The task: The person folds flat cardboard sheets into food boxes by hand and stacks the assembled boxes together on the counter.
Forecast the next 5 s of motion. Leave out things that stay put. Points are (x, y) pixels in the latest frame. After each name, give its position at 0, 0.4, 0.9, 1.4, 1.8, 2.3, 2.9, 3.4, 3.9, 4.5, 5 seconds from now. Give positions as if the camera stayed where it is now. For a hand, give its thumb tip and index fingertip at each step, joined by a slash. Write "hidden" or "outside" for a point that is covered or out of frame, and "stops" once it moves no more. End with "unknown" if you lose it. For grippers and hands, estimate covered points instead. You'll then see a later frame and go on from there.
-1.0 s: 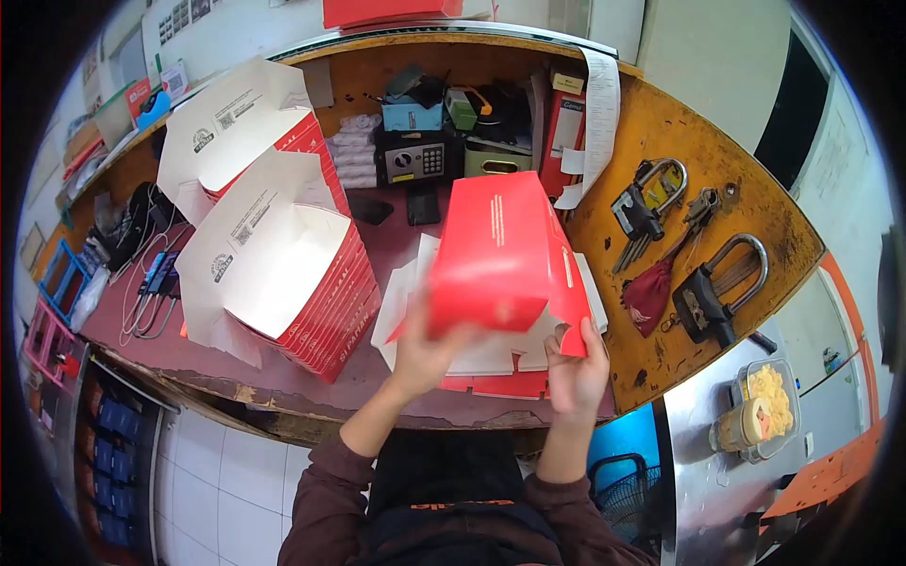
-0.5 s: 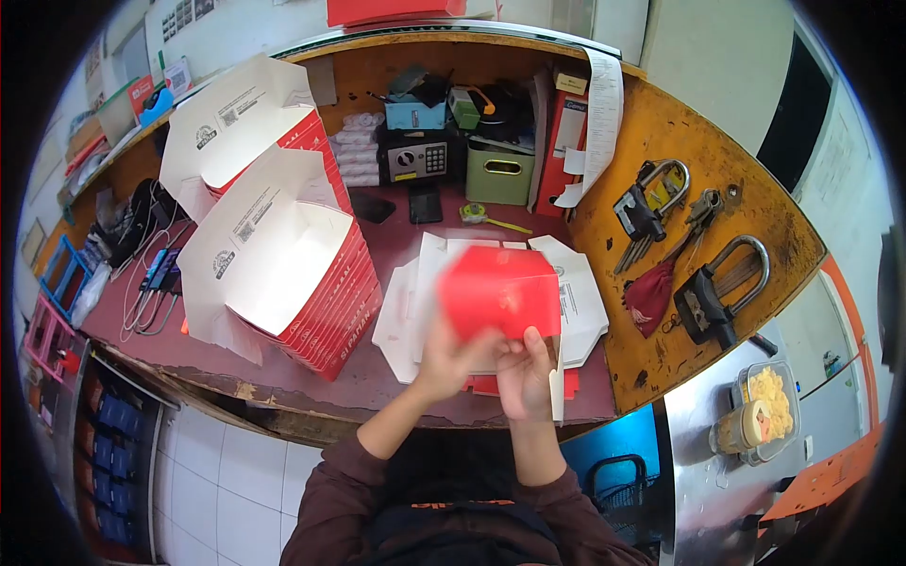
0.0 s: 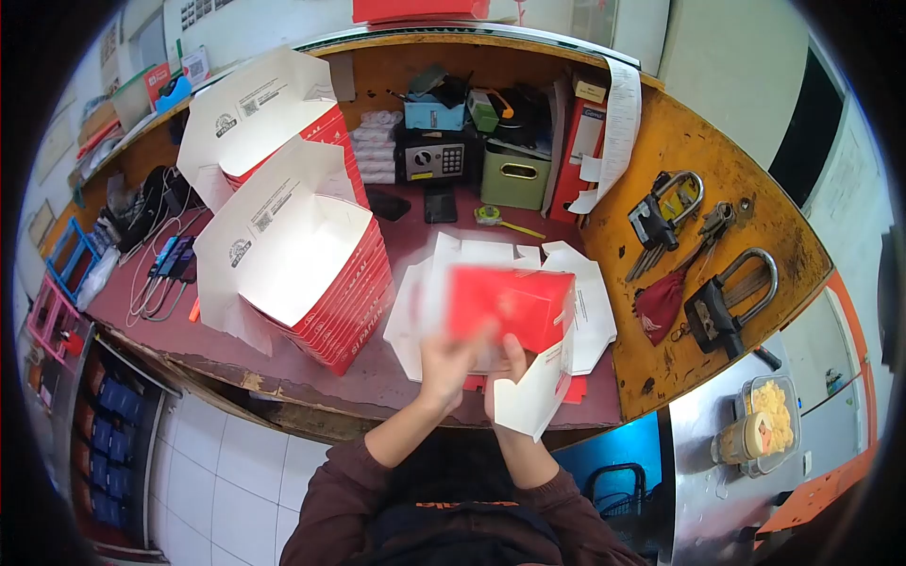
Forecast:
red and white cardboard food box: (510, 318) (490, 300) (272, 255) (292, 249) (306, 236) (315, 255) (309, 251) stops
red and white cardboard food box: (578, 294) (578, 294) (578, 294) (578, 294) (578, 294) (578, 294) (578, 294) (578, 294) (499, 244) (541, 300) (568, 312)
left hand: (483, 322)/(486, 327) (441, 345)/(423, 297) (271, 345)/(268, 334) (273, 339)/(279, 332) (263, 329)/(262, 311) (316, 324)/(270, 291) (329, 314)/(289, 295) (508, 352)/(498, 341) (477, 284)/(477, 264) (475, 264)/(508, 253) (452, 280)/(485, 288)
right hand: (510, 339)/(546, 305) (438, 364)/(440, 331) (268, 335)/(288, 316) (295, 319)/(301, 306) (270, 311)/(273, 301) (314, 186)/(346, 178) (370, 158)/(387, 175) (582, 321)/(538, 321) (556, 342)/(545, 334) (581, 351)/(591, 332) (511, 372)/(523, 341)

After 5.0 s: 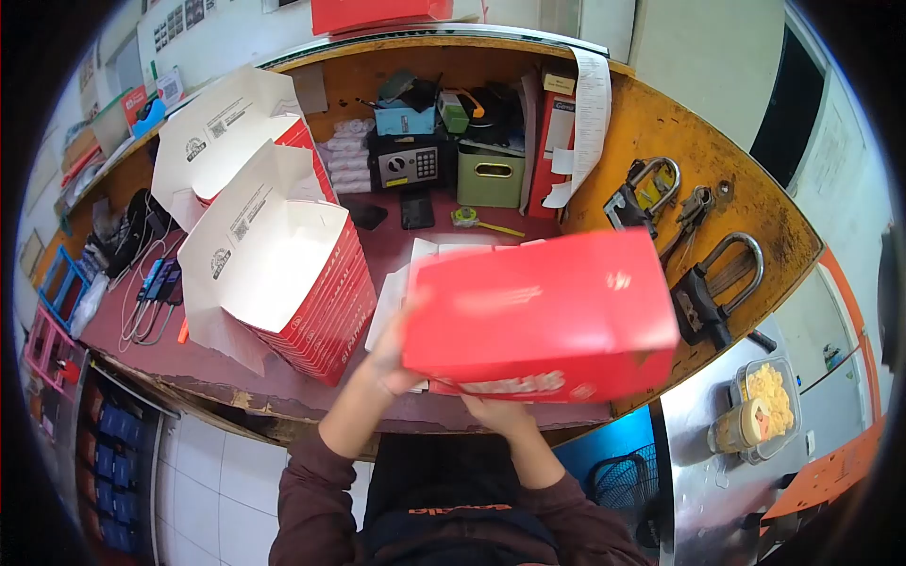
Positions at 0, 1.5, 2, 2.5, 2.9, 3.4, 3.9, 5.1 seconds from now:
red and white cardboard food box: (538, 314) (472, 293) (475, 321) (442, 258) (255, 261) (253, 295) (274, 258) (290, 256)
left hand: (419, 289)/(455, 294) (456, 333)/(464, 325) (457, 347)/(450, 369) (356, 326)/(356, 301) (254, 351)/(251, 336) (255, 353)/(247, 346) (255, 345)/(258, 334) (288, 318)/(239, 300)
right hand: (487, 378)/(498, 345) (507, 331)/(517, 318) (482, 344)/(519, 311) (398, 365)/(406, 352) (253, 331)/(270, 313) (248, 372)/(257, 352) (279, 329)/(291, 314) (289, 195)/(316, 190)

